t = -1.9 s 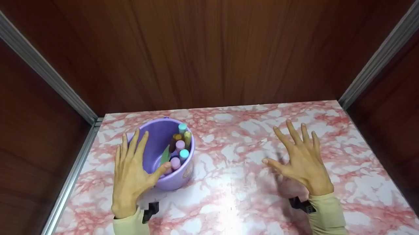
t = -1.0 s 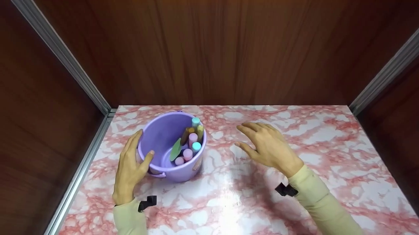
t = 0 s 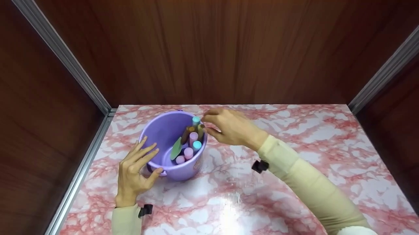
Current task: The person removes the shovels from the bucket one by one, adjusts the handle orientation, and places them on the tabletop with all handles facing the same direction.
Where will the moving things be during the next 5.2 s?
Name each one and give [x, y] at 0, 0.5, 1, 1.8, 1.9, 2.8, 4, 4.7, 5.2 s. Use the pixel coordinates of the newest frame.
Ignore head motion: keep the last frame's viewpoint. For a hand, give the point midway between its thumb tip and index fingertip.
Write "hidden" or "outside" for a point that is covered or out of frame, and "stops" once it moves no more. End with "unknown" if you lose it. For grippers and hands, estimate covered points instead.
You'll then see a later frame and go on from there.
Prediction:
green shovel with brown wooden handle: [181, 142] [181, 142] [178, 148] [176, 147] [175, 145] [203, 110] [236, 143] [230, 157] [228, 161]
left hand: [164, 156] [164, 157] [164, 157] [164, 157] [164, 157] [165, 156] [165, 164] stops
right hand: [206, 124] [183, 128] [181, 137] [181, 135] [181, 133] [218, 111] [239, 148] [228, 163] [224, 166]

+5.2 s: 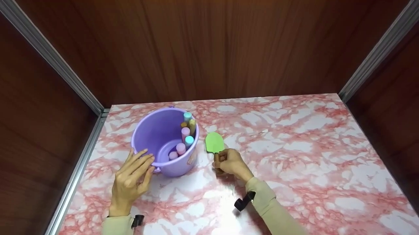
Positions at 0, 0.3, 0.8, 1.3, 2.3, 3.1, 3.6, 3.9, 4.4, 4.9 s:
green shovel with brown wooden handle: [216, 152] [215, 154] [215, 154] [213, 169] stops
purple square shovel with pink handle: [185, 134] [185, 134] [185, 134] [185, 134] [185, 134] [186, 132] [187, 130] [187, 129] [186, 124] [185, 118]
right hand: [218, 159] [216, 160] [218, 158] [217, 139] [186, 115] [178, 134] [176, 138] [175, 138] [174, 134] [170, 130]

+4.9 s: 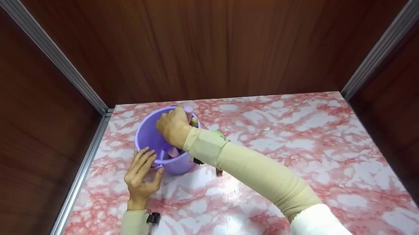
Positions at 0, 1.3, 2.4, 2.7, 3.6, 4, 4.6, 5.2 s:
purple square shovel with pink handle: [187, 116] [188, 130] [209, 122] [216, 120] [226, 132] [230, 136] [232, 142] [234, 147]
right hand: [172, 128] [192, 125] [216, 120] [224, 120] [232, 133] [234, 137] [235, 144] [236, 148]

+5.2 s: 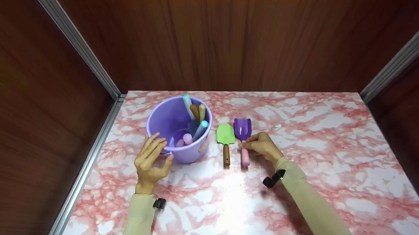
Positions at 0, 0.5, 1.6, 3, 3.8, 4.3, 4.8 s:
purple square shovel with pink handle: [244, 141] [245, 144] [245, 146] [243, 155] stops
light blue pointed shovel: [200, 131] [200, 131] [200, 131] [202, 130] [199, 131] [198, 131] [207, 118]
left hand: [173, 146] [173, 146] [177, 148] [183, 148] stops
right hand: [245, 143] [246, 145] [250, 143] [201, 125] [202, 126] [205, 119] [215, 110]

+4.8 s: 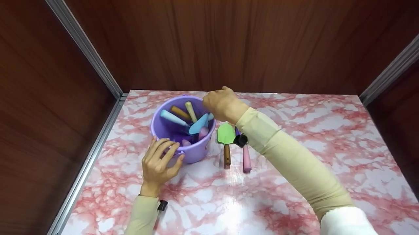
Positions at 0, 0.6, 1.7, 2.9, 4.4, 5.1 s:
light blue pointed shovel: [209, 117] [217, 113] [237, 111] [261, 134] [268, 142] [268, 143]
right hand: [217, 109] [232, 115] [244, 120] [263, 140] [267, 148] [266, 149]

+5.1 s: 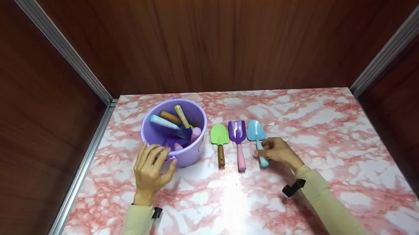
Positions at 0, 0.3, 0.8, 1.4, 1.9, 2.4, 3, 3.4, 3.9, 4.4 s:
light blue pointed shovel: [258, 143] [259, 144] [259, 144] [256, 132] stops
yellow shovel with pale wooden handle: [184, 119] [184, 119] [184, 119] [184, 119] [184, 119] [184, 119] [184, 120] [184, 120] [193, 119] [195, 118]
right hand: [260, 147] [261, 148] [262, 148] [259, 134] [233, 116] [203, 105] [186, 118] [185, 122] [191, 122] [191, 120]

